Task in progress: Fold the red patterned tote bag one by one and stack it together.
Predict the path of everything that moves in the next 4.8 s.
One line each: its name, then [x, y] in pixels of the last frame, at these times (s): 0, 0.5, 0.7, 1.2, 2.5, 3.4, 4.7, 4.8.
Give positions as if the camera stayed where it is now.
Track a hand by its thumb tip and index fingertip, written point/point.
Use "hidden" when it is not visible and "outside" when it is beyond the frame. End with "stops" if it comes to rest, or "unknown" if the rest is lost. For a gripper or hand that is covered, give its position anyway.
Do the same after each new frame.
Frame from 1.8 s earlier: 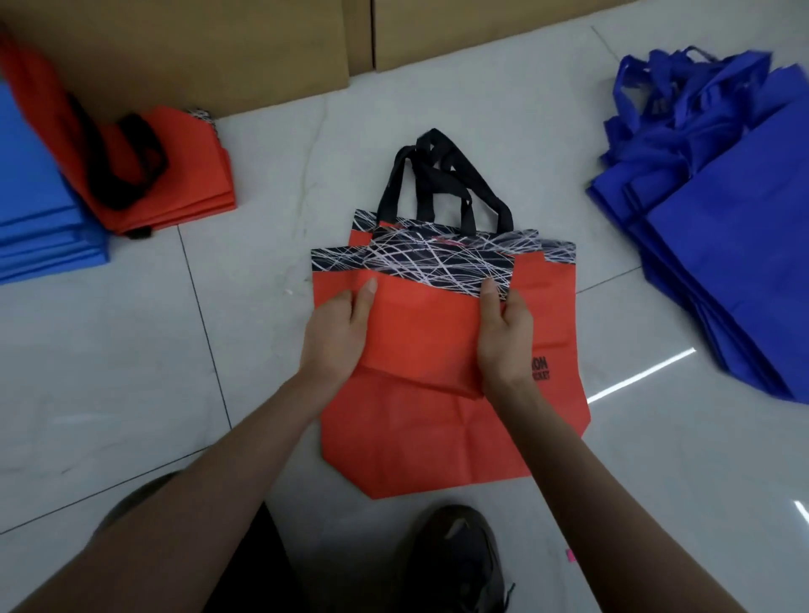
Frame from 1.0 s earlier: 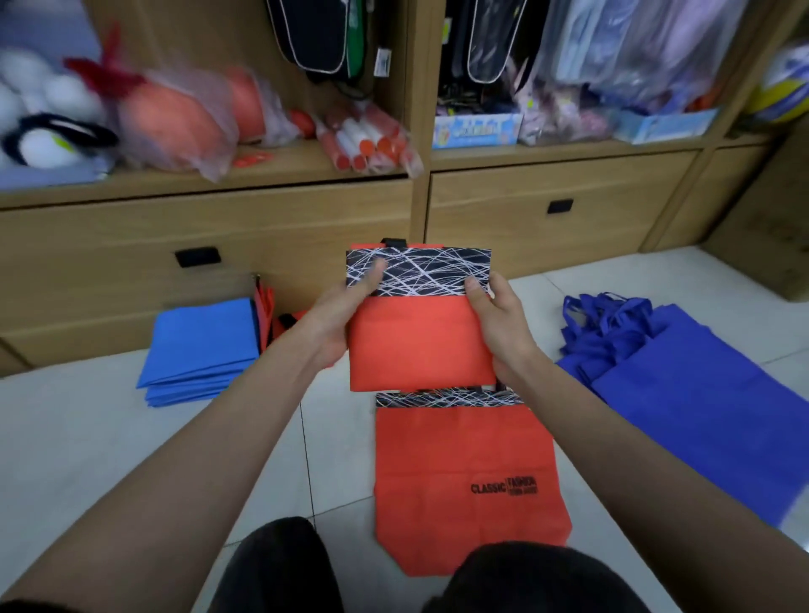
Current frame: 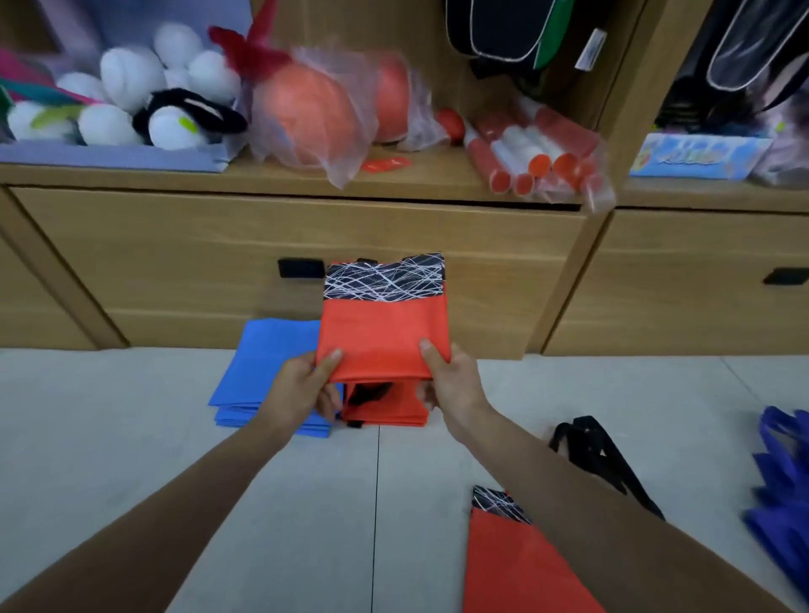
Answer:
red tote bag with patterned trim: [384, 321] [420, 355] [412, 380] [383, 381] [384, 360] [365, 358] stops
red tote bag with patterned trim: [525, 566] [525, 566] [525, 566] [525, 566] [525, 566] [525, 566] outside outside
left hand: [336, 348]/[339, 370] [323, 365]/[328, 354] [328, 370]/[320, 347] [371, 405]/[367, 392] [393, 386]/[384, 351] [516, 584]/[515, 564] [479, 584]/[518, 538] [484, 609]/[533, 569]
right hand: [423, 339]/[422, 350] [442, 363]/[438, 371] [437, 381]/[438, 392] [404, 382]/[411, 352] [421, 350]/[423, 324] outside/[592, 593] outside outside

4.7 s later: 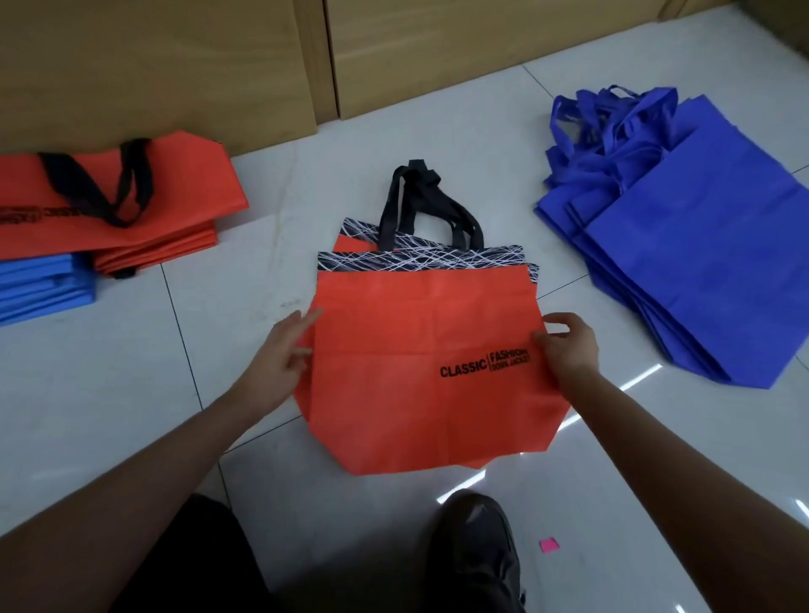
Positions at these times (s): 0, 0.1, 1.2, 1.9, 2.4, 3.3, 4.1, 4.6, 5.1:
red tote bag with patterned trim: [430, 360] [430, 352] [414, 328] [400, 350] [405, 363] [404, 342] [411, 328] [410, 317] [425, 324]
left hand: [301, 357]/[321, 302] [311, 373]/[342, 321] [338, 330]/[328, 295] [373, 318]/[368, 291] [374, 320]/[368, 288] [349, 315]/[349, 285] [338, 302]/[307, 296] [310, 306]/[321, 289] [358, 317]/[376, 303]
right hand: [537, 331]/[541, 317] [532, 334]/[537, 317] [505, 334]/[518, 360] [398, 336]/[395, 309] [413, 233]/[428, 212] [419, 286]/[403, 273] [389, 375]/[410, 343] [429, 349]/[417, 327] [441, 362]/[443, 331]

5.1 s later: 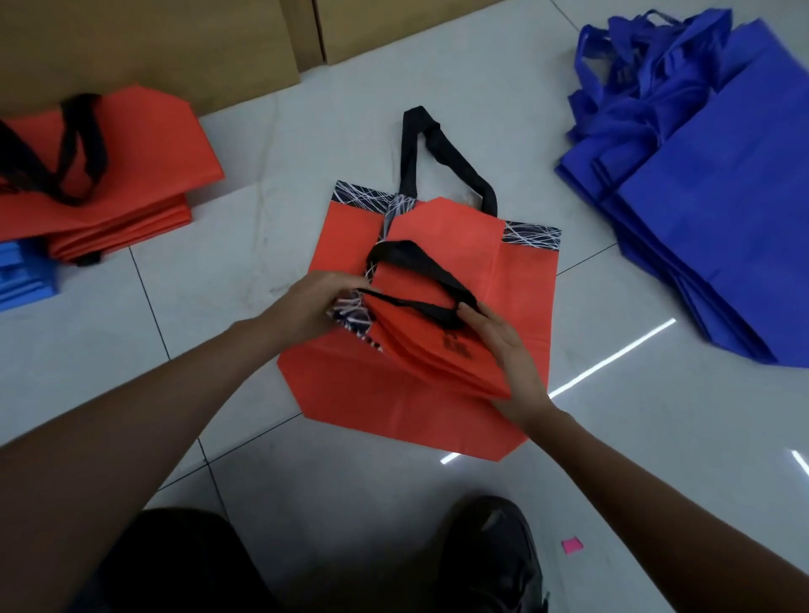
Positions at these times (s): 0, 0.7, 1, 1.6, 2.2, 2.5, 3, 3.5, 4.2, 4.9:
red tote bag with patterned trim: [82, 162] [82, 162] [82, 162] [82, 162] [82, 162] [82, 162] [82, 162] [82, 162] [82, 162] [74, 212]
red tote bag with patterned trim: [430, 297] [432, 267] [432, 266] [427, 261] [425, 267] [426, 271] [425, 271] [384, 282] [115, 251] [110, 153]
left hand: [356, 304]/[376, 286] [398, 273]/[379, 239] [419, 275]/[405, 243] [410, 259]/[408, 229] [411, 260]/[408, 233] [400, 300]/[384, 267] [395, 302]/[359, 293] [336, 273]/[325, 260] outside/[53, 316] outside
right hand: [453, 353]/[454, 316] [470, 288]/[497, 287] [460, 268]/[452, 218] [436, 252]/[439, 219] [437, 273]/[444, 241] [437, 274]/[444, 244] [437, 301]/[442, 272] [413, 269]/[445, 251] [177, 212]/[199, 228] [141, 116]/[172, 125]

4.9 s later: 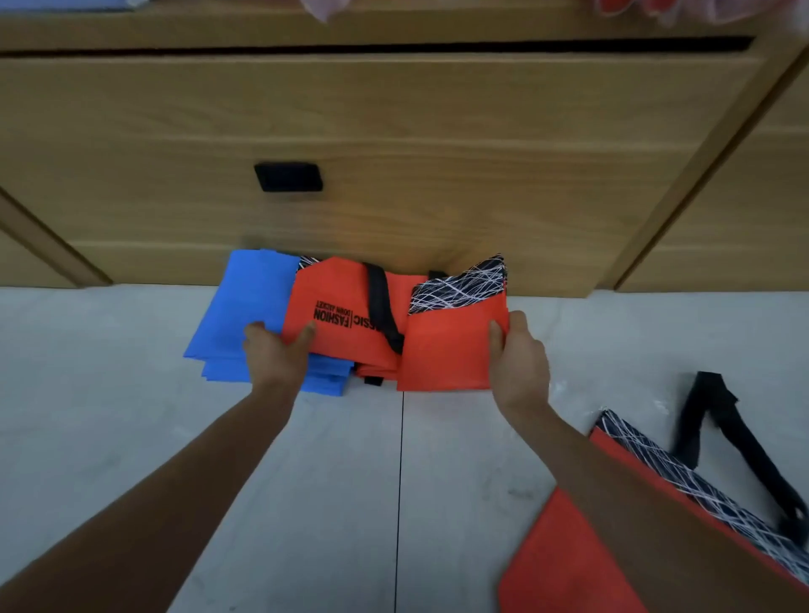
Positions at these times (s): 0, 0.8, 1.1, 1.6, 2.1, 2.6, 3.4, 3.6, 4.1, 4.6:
red tote bag with patterned trim: [354, 313] [443, 312] [428, 322] [390, 299] hidden hidden hidden hidden hidden hidden
red tote bag with patterned trim: [453, 329] [571, 328] [526, 314] [458, 319] [430, 317] [422, 333] stops
left hand: [310, 323]/[271, 328] [462, 360]/[449, 323] [411, 339]/[433, 330] [386, 311]/[380, 316] [402, 308]/[400, 278] [411, 322]/[394, 299] [423, 319]/[401, 291] [438, 346]/[410, 323] [435, 371]/[399, 326] [427, 373]/[399, 312]
right hand: [498, 319]/[506, 324] [624, 324]/[615, 335] [574, 310]/[568, 321] [502, 318]/[500, 333] [469, 315]/[470, 331] [443, 327]/[433, 306] [439, 328]/[430, 308] [443, 330]/[431, 314] [444, 362]/[440, 322] [435, 361]/[434, 314]

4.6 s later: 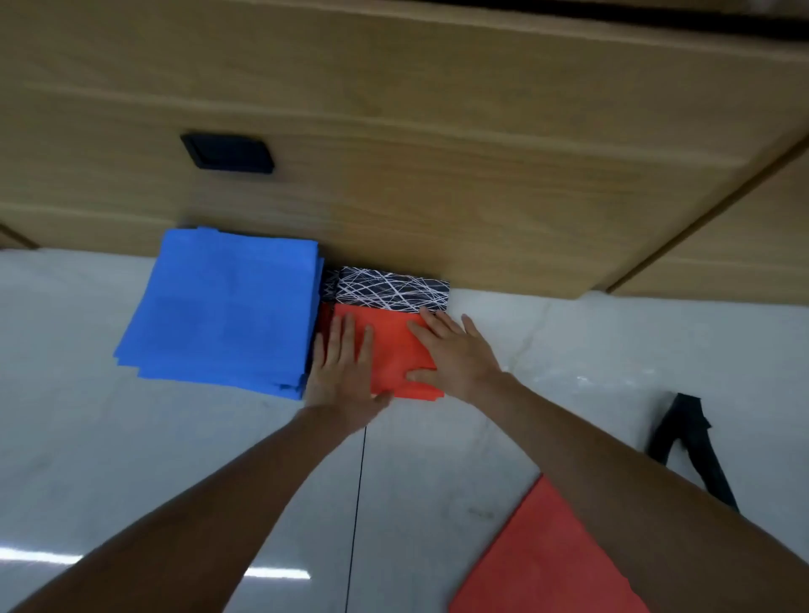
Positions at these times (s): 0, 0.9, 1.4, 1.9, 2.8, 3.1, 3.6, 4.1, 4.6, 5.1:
red tote bag with patterned trim: [389, 334] [371, 323] stops
red tote bag with patterned trim: [550, 562] [550, 562] [550, 562] [550, 562] [582, 566] [601, 555] [644, 522] [605, 523] [566, 575] [563, 598]
left hand: [395, 384]/[368, 314] [343, 384]/[344, 328] [403, 477]/[422, 439] outside [509, 548]/[508, 520] [512, 538]/[527, 539] outside/[628, 570] [621, 595]/[624, 534] outside/[568, 576] outside/[561, 579]
right hand: [405, 370]/[408, 314] [405, 354]/[436, 302] [500, 453]/[515, 404] outside outside outside outside outside outside [667, 547]/[694, 512]

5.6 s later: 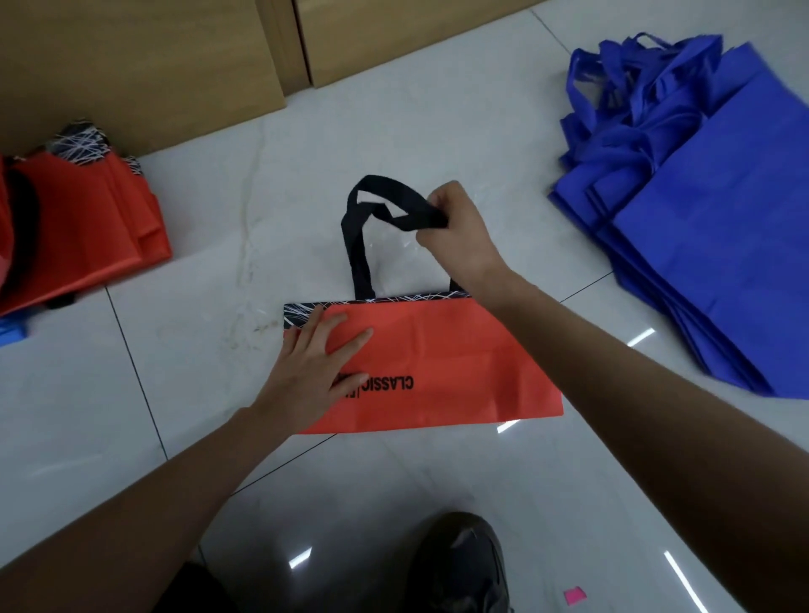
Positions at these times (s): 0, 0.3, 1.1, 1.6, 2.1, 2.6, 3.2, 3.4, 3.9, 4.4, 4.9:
red tote bag with patterned trim: [417, 361] [419, 360] [419, 335] [409, 344] [412, 354] [422, 308] [428, 295] [415, 322] [390, 373] stops
left hand: [370, 365]/[365, 332] [373, 365]/[361, 336] [347, 341]/[333, 308] [334, 366]/[337, 357] [328, 348]/[369, 340] [370, 321]/[360, 333] [388, 290]/[383, 297] [374, 310]/[357, 303] [382, 351]/[374, 320] [378, 386]/[361, 345] [382, 406]/[364, 363]
right hand: [428, 233]/[426, 211] [434, 357]/[425, 330] [398, 411]/[423, 368] [443, 390]/[435, 348] [440, 402]/[430, 371] [462, 335]/[461, 360] [467, 318]/[475, 340] [459, 320]/[492, 293] [399, 350]/[396, 318] [401, 353]/[402, 317] [412, 384]/[431, 336]

